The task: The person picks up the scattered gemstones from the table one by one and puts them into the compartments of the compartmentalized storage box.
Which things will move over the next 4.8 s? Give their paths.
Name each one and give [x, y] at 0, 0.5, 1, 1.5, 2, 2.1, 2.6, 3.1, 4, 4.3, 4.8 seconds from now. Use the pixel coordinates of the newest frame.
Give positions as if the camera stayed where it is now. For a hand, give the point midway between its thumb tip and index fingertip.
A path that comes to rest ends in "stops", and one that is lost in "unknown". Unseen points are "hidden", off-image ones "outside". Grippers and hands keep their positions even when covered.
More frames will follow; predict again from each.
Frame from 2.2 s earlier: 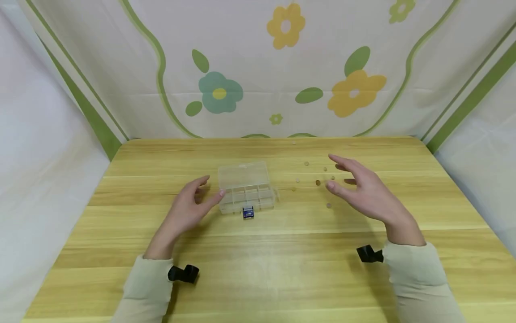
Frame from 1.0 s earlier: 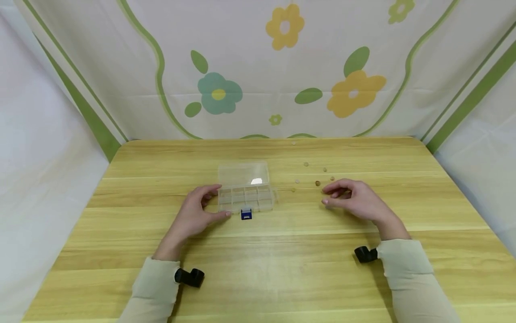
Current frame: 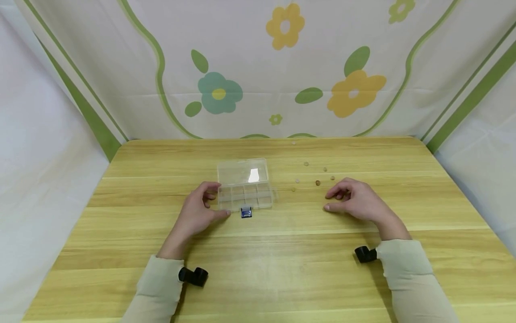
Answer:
small grey gemstone: [328, 206] [328, 205] [328, 204] [324, 203] [317, 202] [316, 201] [312, 196] [307, 194] [296, 193] [294, 193] [291, 193]
right hand: [327, 204] [329, 206] [329, 205] [325, 203] [319, 202] [319, 202] [314, 197] [310, 195] [299, 193] [297, 194] [292, 194]

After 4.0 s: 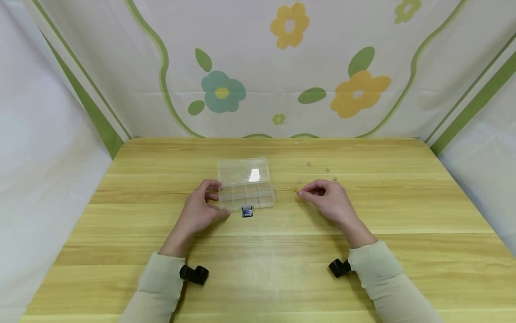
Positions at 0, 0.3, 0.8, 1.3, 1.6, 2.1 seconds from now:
small grey gemstone: [298, 193] [296, 193] [293, 193] [290, 192] [287, 191] [280, 189]
right hand: [301, 193] [299, 194] [294, 194] [291, 194] [288, 192] [281, 191]

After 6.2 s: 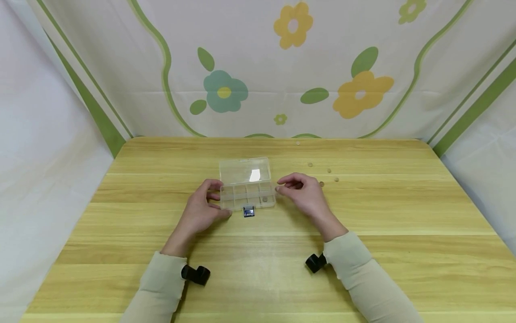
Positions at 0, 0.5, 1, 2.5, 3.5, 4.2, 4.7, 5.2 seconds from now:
right hand: [278, 187] [289, 185] [300, 183] [316, 185] [321, 185] stops

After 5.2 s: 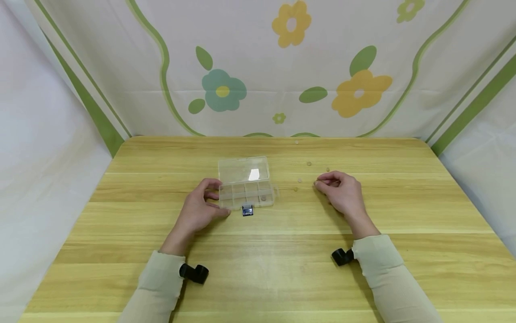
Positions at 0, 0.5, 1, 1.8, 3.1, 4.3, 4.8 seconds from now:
small brown gemstone: [315, 183] [311, 183] [305, 182] [293, 182] [283, 182] [274, 181] [271, 182]
right hand: [318, 182] [315, 182] [307, 182] [296, 181] [285, 182] [276, 182] [272, 183]

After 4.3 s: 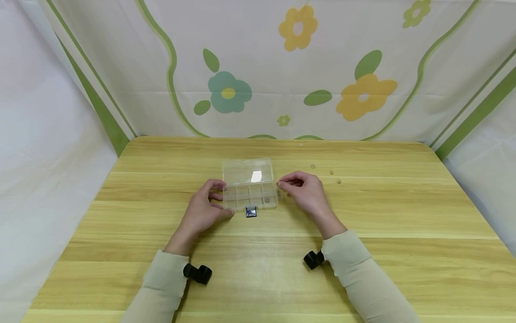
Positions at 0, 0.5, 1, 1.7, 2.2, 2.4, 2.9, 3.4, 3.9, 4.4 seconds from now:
small brown gemstone: [278, 183] [275, 184] [268, 186] [267, 185] [268, 186] stops
right hand: [280, 184] [276, 185] [270, 186] [268, 184] [269, 185] [269, 184] [273, 183] [289, 182] [302, 183] [307, 184]

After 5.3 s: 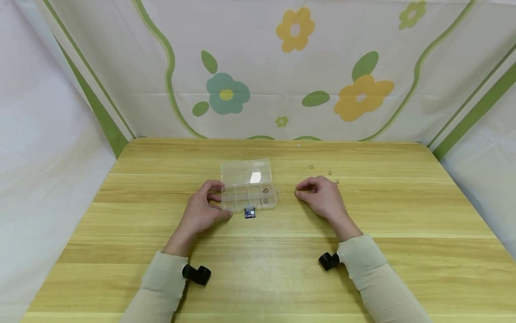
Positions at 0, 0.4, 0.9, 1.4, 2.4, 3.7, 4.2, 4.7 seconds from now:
small pale yellow gemstone: [296, 192] [296, 192] [294, 191] [291, 190] [278, 194] [261, 200] stops
right hand: [297, 192] [298, 192] [298, 190] [294, 190] [280, 195] [262, 202] stops

